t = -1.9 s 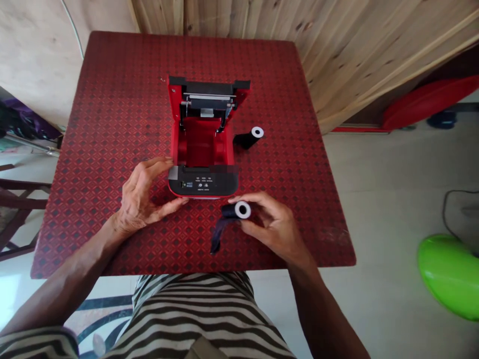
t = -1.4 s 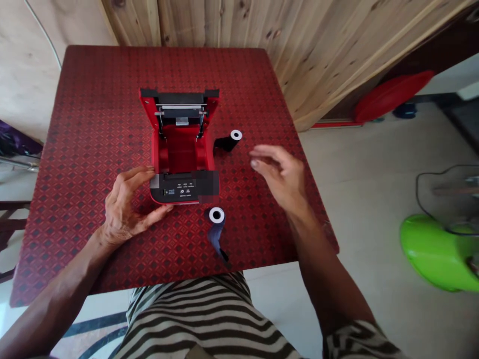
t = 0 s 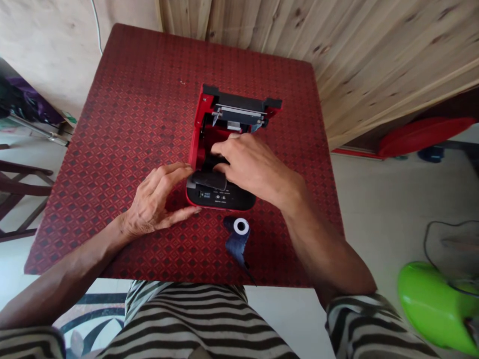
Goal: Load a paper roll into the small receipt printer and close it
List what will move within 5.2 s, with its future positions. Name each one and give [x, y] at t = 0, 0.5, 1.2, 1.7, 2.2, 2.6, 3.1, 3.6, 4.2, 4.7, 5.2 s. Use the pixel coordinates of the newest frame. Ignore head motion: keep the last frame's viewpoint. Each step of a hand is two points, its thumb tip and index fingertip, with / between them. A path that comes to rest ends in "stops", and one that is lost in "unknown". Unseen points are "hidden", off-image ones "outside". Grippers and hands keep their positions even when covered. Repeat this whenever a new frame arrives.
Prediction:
red and black receipt printer: [226, 160] [226, 160] [222, 162] [225, 165] [223, 166] [220, 166] [219, 168] [221, 167] [220, 165] [224, 160] [224, 160]
left hand: [198, 210]/[194, 169] [197, 209]/[193, 170] [232, 103]/[228, 55] [208, 221]/[228, 169] [209, 218]/[220, 168] [197, 209]/[196, 181] [196, 205]/[193, 181] [199, 208]/[194, 181] [198, 207]/[191, 183] [196, 207]/[193, 179] [197, 209]/[196, 176]
right hand: [218, 161]/[216, 165] [230, 164]/[207, 158] [239, 190]/[219, 187] [239, 195]/[222, 191] [254, 193]/[249, 179] [245, 173]/[235, 172] [243, 175]/[236, 172] [243, 177]/[237, 173] [240, 178]/[234, 174] [234, 162]/[223, 161] [215, 153]/[207, 158]

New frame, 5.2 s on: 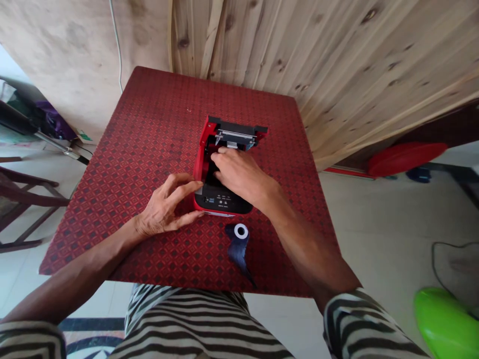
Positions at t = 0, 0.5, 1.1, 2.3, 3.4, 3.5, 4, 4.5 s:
black paper roll with white end: [237, 231] [237, 231] [237, 231] [230, 173] [224, 172] [224, 173] hidden hidden
black paper roll with white end: [216, 170] [229, 168] [261, 205] hidden hidden hidden [278, 198] hidden
left hand: [203, 213]/[203, 184] [202, 211]/[203, 183] [203, 211]/[204, 182] [202, 213]/[203, 182] [201, 213]/[201, 175] [202, 197]/[203, 157] [223, 179]/[233, 145] [215, 222]/[229, 163]
right hand: [218, 166]/[211, 170] [229, 171]/[227, 170] [257, 211]/[259, 203] [236, 181]/[225, 174] [230, 192]/[217, 183] [230, 188]/[223, 192] [234, 197]/[222, 200] [233, 196]/[232, 185]

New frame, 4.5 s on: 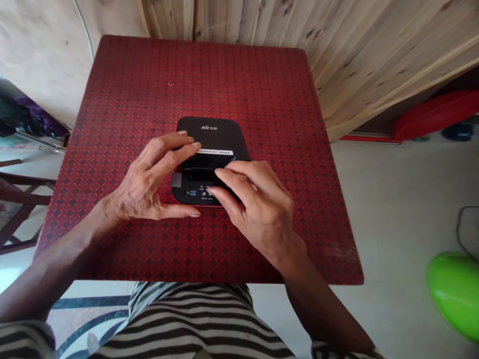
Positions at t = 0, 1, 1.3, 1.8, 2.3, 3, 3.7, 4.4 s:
left hand: [198, 219]/[203, 148] [178, 170]/[194, 116] [183, 201]/[198, 152] [196, 219]/[203, 168] [199, 213]/[198, 171] [188, 207]/[183, 179] [187, 206]/[179, 180] [187, 205]/[179, 179]
right hand: [216, 188]/[210, 176] [212, 185]/[208, 187] [209, 200]/[213, 204] [210, 199]/[214, 203] [221, 201]/[224, 198] [245, 179]/[239, 177] [244, 182]/[238, 177] [244, 169]/[236, 168]

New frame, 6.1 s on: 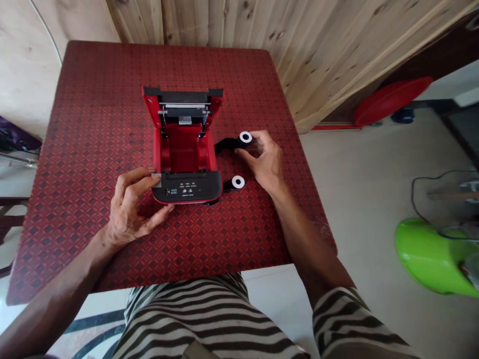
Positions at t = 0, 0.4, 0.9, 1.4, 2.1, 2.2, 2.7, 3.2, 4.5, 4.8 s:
black paper roll with white end: [234, 183] [234, 183] [310, 193] [183, 156] [183, 161] stops
left hand: [174, 204]/[162, 178] [173, 203]/[162, 176] [174, 205]/[160, 177] [172, 207]/[160, 178] [171, 207]/[160, 178] [171, 210]/[159, 178] [159, 131]/[135, 51] [180, 220]/[180, 159] [170, 204]/[161, 184] [170, 205]/[160, 181]
right hand: [236, 150]/[244, 137] [238, 197]/[243, 173] [276, 195]/[270, 174] [190, 156]/[183, 158] [181, 167]/[178, 168] [184, 179]/[180, 175] [190, 173]/[185, 177] [191, 184]/[186, 182] [221, 180]/[212, 170] [221, 184]/[210, 169]

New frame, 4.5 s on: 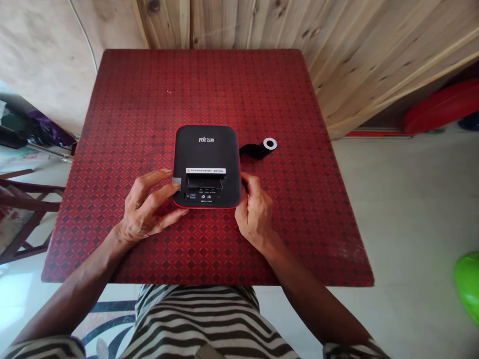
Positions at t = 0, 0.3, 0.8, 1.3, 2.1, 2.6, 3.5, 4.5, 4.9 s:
black paper roll with white end: [266, 148] [266, 148] [266, 148] [266, 148] [266, 148] [266, 148] [266, 148] [302, 144] [213, 166]
black paper roll with white end: [202, 165] [202, 165] [202, 165] [202, 165] [202, 165] [200, 161] [249, 219] [238, 218] [238, 218]
right hand: [240, 188]/[231, 177] [240, 192]/[229, 175] [239, 193]/[228, 177] [238, 190]/[227, 176] [246, 176]/[237, 170] [204, 158]/[202, 162] [254, 227]/[244, 212] [287, 156]/[286, 135] [220, 177]/[208, 162]

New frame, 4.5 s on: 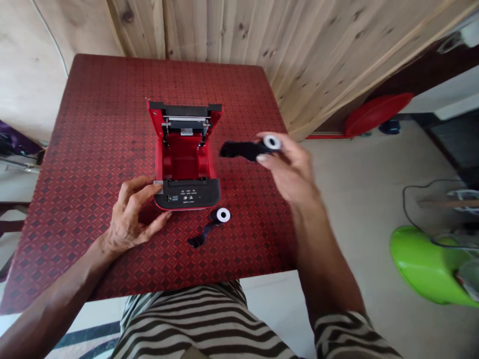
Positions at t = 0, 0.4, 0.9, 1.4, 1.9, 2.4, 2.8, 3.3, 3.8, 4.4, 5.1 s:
black paper roll with white end: [266, 146] [193, 167] [187, 165] [183, 168] [183, 168] hidden hidden hidden hidden hidden hidden
left hand: [169, 211]/[160, 185] [168, 212]/[159, 185] [167, 213]/[160, 185] [168, 213]/[160, 184] [162, 170]/[146, 119] [168, 168]/[184, 142] [184, 220]/[186, 170] [185, 217]/[184, 169] [173, 213]/[163, 186] stops
right hand: [256, 157]/[254, 139] [199, 178]/[188, 165] [188, 165]/[181, 164] [183, 167]/[170, 164] [180, 191]/[179, 182] [193, 195]/[188, 201] [194, 194]/[190, 198] [210, 183]/[206, 171] [210, 171]/[207, 175] [209, 176]/[208, 175] [203, 187]/[203, 177]

